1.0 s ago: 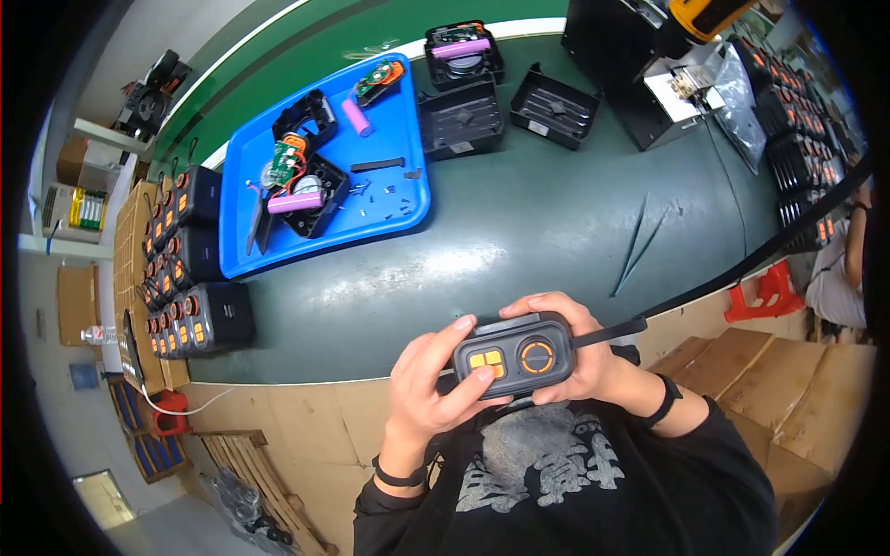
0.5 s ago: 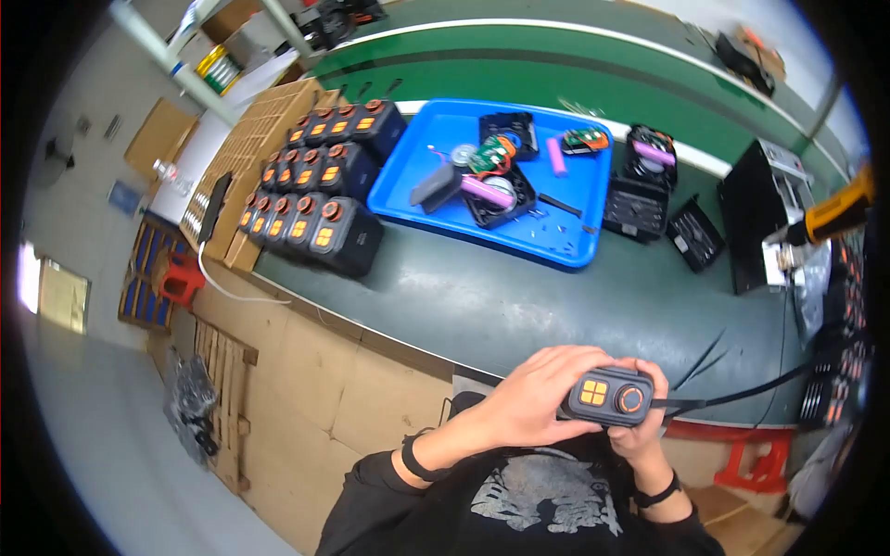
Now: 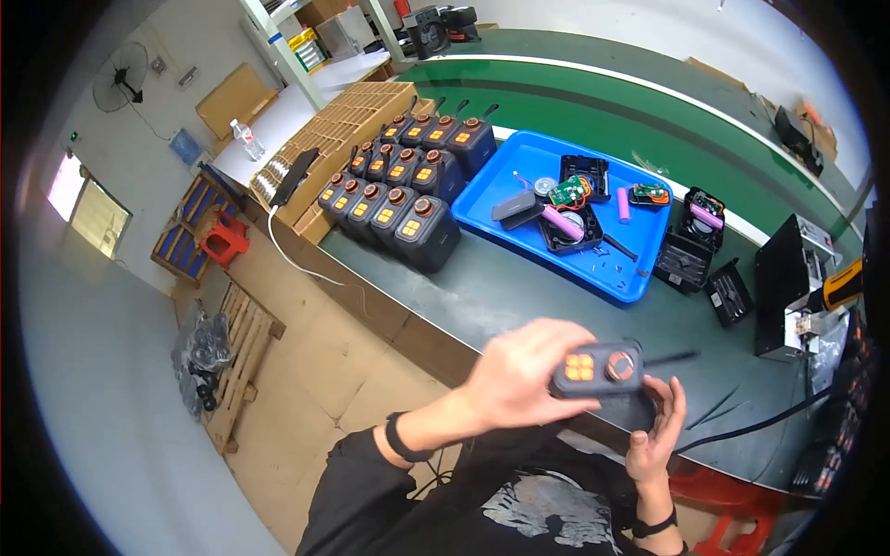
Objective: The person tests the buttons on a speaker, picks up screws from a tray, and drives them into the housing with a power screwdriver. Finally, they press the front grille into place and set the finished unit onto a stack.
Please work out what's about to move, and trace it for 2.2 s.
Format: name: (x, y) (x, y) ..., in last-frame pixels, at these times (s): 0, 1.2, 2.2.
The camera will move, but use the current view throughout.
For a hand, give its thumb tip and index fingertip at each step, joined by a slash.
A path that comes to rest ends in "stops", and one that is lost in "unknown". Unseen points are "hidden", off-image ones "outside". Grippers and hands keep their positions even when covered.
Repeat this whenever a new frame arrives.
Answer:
black speaker with orange buttons: (599, 373) (386, 52) (437, 102)
left hand: (589, 398)/(589, 335) (390, 65)/(366, 34) (445, 96)/(414, 94)
right hand: (631, 438)/(675, 375) (601, 425)/(613, 405) (600, 412)/(604, 402)

